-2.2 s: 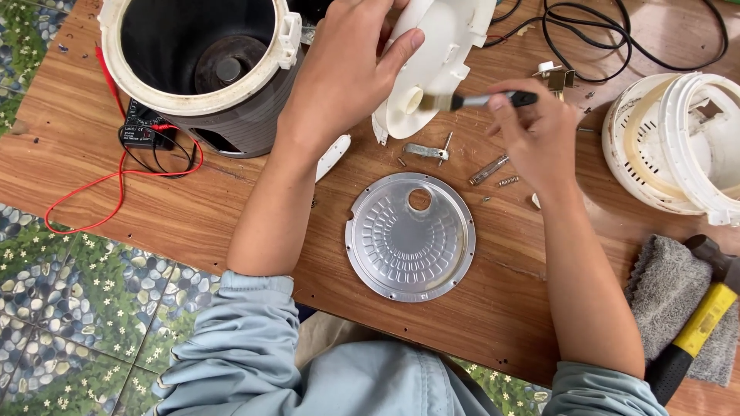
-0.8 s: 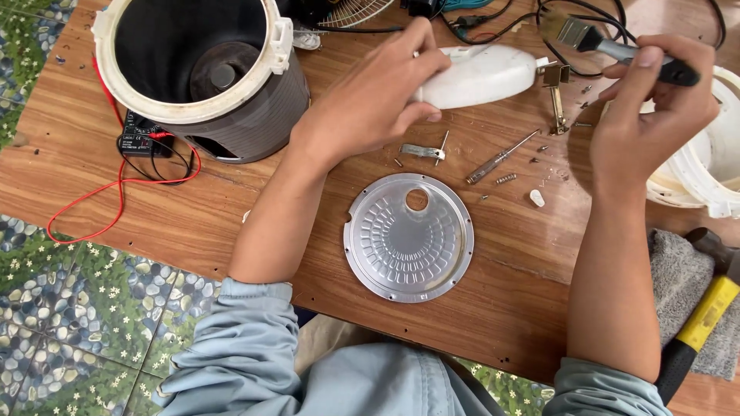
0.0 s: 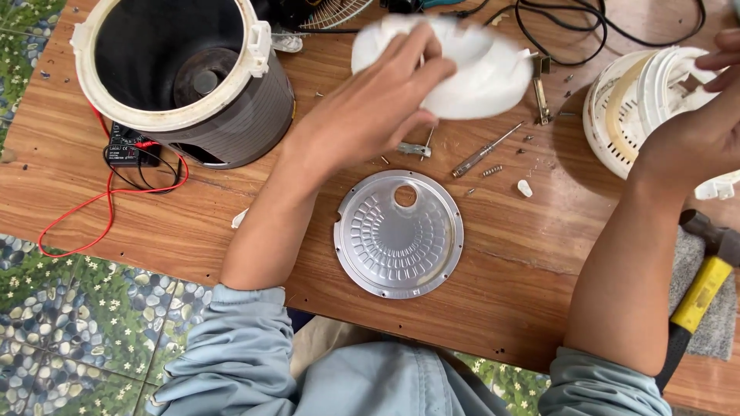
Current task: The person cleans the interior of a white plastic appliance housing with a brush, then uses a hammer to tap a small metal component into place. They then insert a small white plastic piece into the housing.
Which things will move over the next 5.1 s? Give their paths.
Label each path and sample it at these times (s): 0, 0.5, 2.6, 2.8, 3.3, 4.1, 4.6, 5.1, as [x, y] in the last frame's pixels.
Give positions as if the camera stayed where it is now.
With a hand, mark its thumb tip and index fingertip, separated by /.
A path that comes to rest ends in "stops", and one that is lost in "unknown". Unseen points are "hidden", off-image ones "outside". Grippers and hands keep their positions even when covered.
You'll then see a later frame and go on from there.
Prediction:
white plastic cooker lid: [453, 67] [480, 39] [491, 38] [479, 45] [473, 58] [443, 82] [439, 84] [446, 82]
black-handled paintbrush: hidden hidden hidden hidden hidden [561, 70] [507, 89] [466, 116]
left hand: [428, 124]/[437, 85] [432, 107]/[463, 38] [443, 59]/[476, 58] [426, 67]/[464, 68] [397, 69]/[447, 57] [380, 49]/[362, 55] [345, 51]/[348, 22] [325, 67]/[328, 29]
right hand: outside/[710, 46] outside/[735, 49] unknown

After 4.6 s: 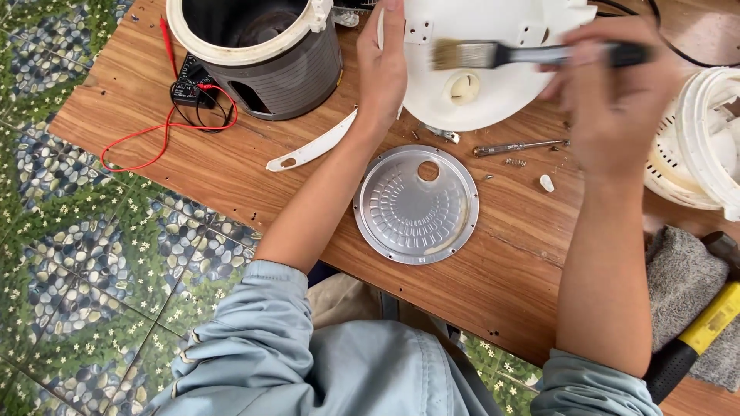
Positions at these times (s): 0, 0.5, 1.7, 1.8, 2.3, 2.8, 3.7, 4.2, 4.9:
white plastic cooker lid: [476, 52] [483, 51] [489, 60] [484, 54] [506, 36] outside outside outside outside
black-handled paintbrush: [538, 54] [495, 73] [565, 52] [561, 60] [603, 59] outside [592, 16] [531, 48] [559, 25]
left hand: [396, 5]/outside [376, 11]/outside [425, 10]/[441, 21] [422, 11]/[434, 23] outside outside outside outside outside
right hand: [570, 43]/[558, 45] [535, 60]/[529, 62] [580, 37]/[572, 49] [593, 29]/[586, 40] [631, 28]/[615, 47] [651, 8]/[630, 21] [597, 20]/[611, 20] [538, 51]/[538, 47] [567, 26]/[572, 24]

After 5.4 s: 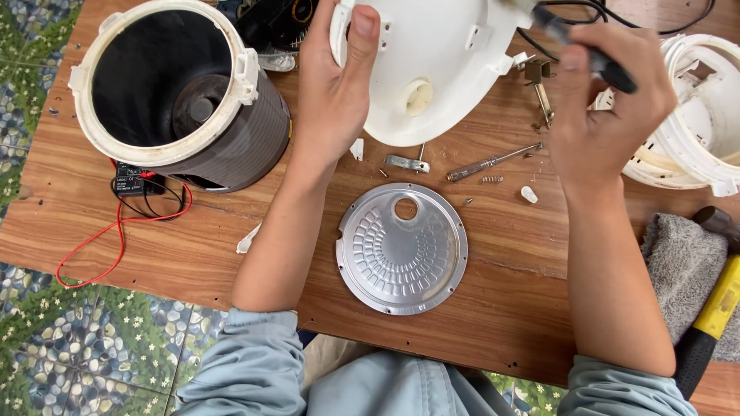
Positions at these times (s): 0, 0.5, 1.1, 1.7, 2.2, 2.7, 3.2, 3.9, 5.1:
white plastic cooker lid: [430, 60] [427, 59] [428, 57] [438, 58] [434, 60] [446, 54] [441, 53] [445, 62] [448, 61]
black-handled paintbrush: [567, 39] [545, 48] [535, 38] [492, 87] [510, 51] [535, 58] [496, 74] [513, 60] [490, 85]
left hand: [371, 17]/outside [385, 27]/[383, 3] [422, 43]/[392, 22] [401, 66]/[404, 49] [417, 72]/[403, 52] [429, 80]/[417, 55] [425, 78]/[412, 56] [429, 78]/[413, 57] [429, 83]/[414, 57]
right hand: [567, 46]/[565, 43] [543, 53]/[542, 48] [520, 62]/[522, 44] [497, 76]/[497, 69] [513, 70]/[504, 54] [546, 62]/[530, 52] [518, 63]/[506, 61] [527, 64]/[517, 57] [491, 81]/[482, 85]

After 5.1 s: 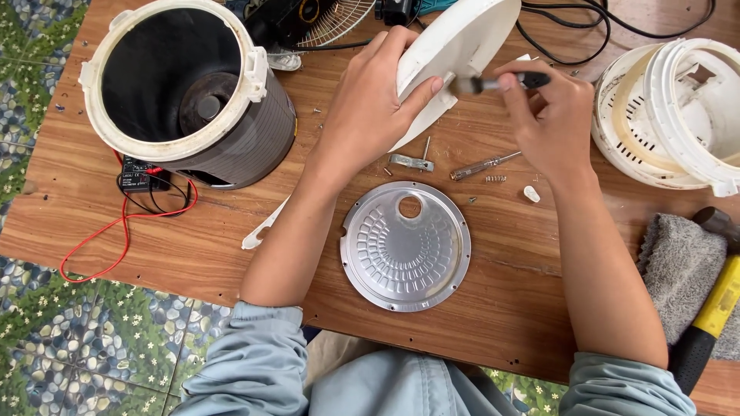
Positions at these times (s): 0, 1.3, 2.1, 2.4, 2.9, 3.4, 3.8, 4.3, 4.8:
white plastic cooker lid: [456, 58] [458, 52] [450, 60] [445, 61] [439, 55] [441, 60] stops
black-handled paintbrush: [495, 83] [440, 132] [472, 97] [508, 60] [501, 59] [507, 42] [490, 67] [511, 45] [500, 52]
left hand: [437, 79]/[422, 54] [449, 81]/[421, 54] [457, 80]/[423, 51] [456, 80]/[418, 50] [444, 74]/[409, 49] [439, 72]/[408, 48] [433, 74]/[399, 58] stops
right hand: [496, 78]/[487, 83] [434, 141]/[431, 131] [470, 106]/[464, 100] [511, 76]/[503, 67] [504, 73]/[497, 63] [505, 70]/[497, 61] [495, 78]/[488, 66] [507, 69]/[498, 58] [503, 74]/[495, 63]

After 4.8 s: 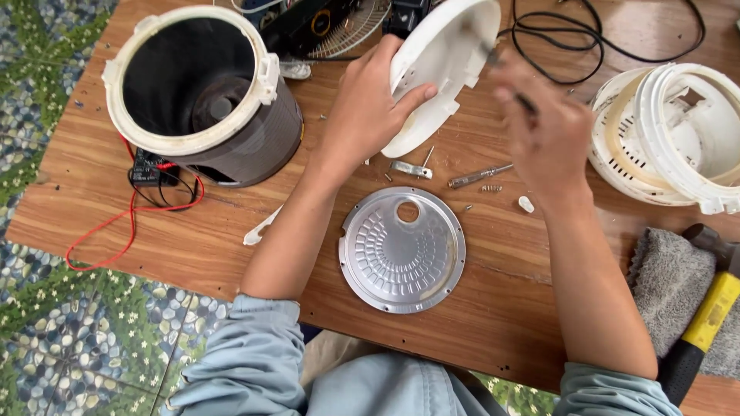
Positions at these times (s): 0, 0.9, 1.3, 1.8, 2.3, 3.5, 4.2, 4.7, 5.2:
white plastic cooker lid: [442, 72] [441, 72] [454, 70] [451, 73] hidden [448, 97] [428, 133] [421, 130] [422, 129]
black-handled paintbrush: [499, 65] [490, 72] [552, 32] [539, 44] [486, 88] [636, 142] [690, 93] [491, 128] [451, 125]
left hand: [435, 83]/[405, 68] [432, 58]/[411, 67] [417, 46]/[409, 74] [410, 46]/[405, 77] unknown
right hand: [501, 85]/[495, 75] [506, 91]/[493, 83] [577, 59]/[558, 49] [551, 69]/[530, 62] [512, 99]/[497, 90] outside/[682, 107] outside/[715, 108] [520, 114]/[507, 118] [467, 132]/[458, 131]

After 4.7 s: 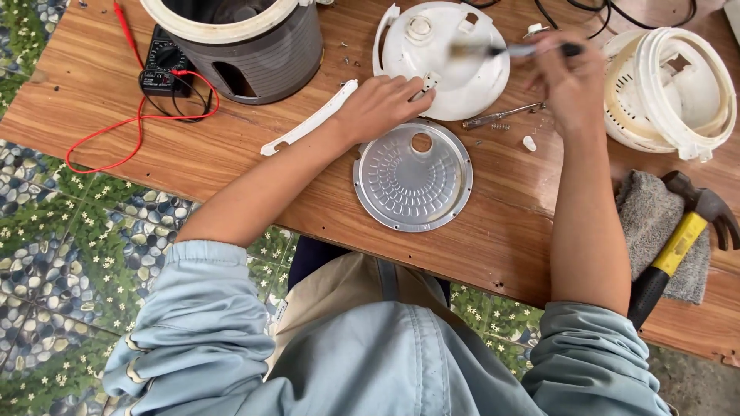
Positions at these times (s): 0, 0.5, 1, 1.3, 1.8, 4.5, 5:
black-handled paintbrush: [518, 50] [485, 40] [473, 16] [511, 65] [567, 66] [554, 155] [554, 155]
left hand: [398, 93]/[429, 90] [401, 100]/[435, 88] [390, 117]/[402, 95] [245, 278]/[256, 262] [317, 234]/[312, 226] unknown
right hand: [547, 35]/[534, 41] [500, 45]/[488, 49] [495, 15]/[485, 16] [549, 38]/[537, 45] [584, 77]/[575, 77] outside unknown

